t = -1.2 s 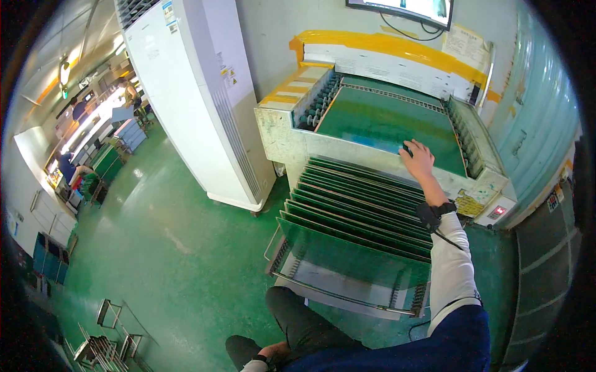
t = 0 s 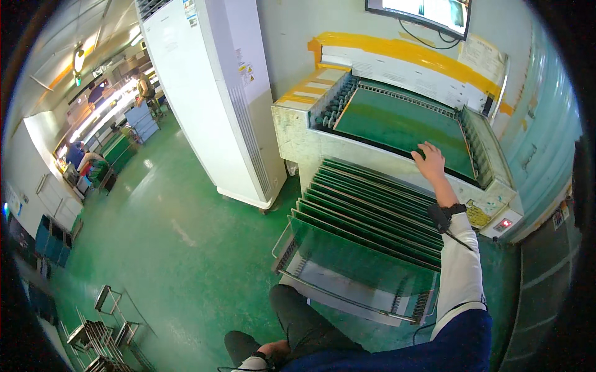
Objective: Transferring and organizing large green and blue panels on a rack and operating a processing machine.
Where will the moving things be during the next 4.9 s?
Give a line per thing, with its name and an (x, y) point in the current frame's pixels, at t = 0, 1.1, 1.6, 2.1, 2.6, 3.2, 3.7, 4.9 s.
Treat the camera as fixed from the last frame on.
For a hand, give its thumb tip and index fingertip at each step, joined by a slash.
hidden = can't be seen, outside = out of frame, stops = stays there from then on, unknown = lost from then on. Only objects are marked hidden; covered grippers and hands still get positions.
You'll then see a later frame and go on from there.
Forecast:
large green panel: (405, 128) (169, 263) stops
left hand: (289, 350)/(291, 346) (295, 346)/(298, 340) (298, 347)/(300, 338) (300, 348)/(304, 342) (296, 349)/(300, 343) (298, 350)/(302, 343) (297, 348)/(300, 342) (298, 353)/(300, 346)
right hand: (414, 154)/(421, 145) (371, 257)/(375, 250) (372, 253)/(380, 243) (375, 249)/(383, 240) (374, 250)/(382, 241) (373, 251)/(381, 240) (371, 250)/(380, 238) (371, 251)/(379, 244)

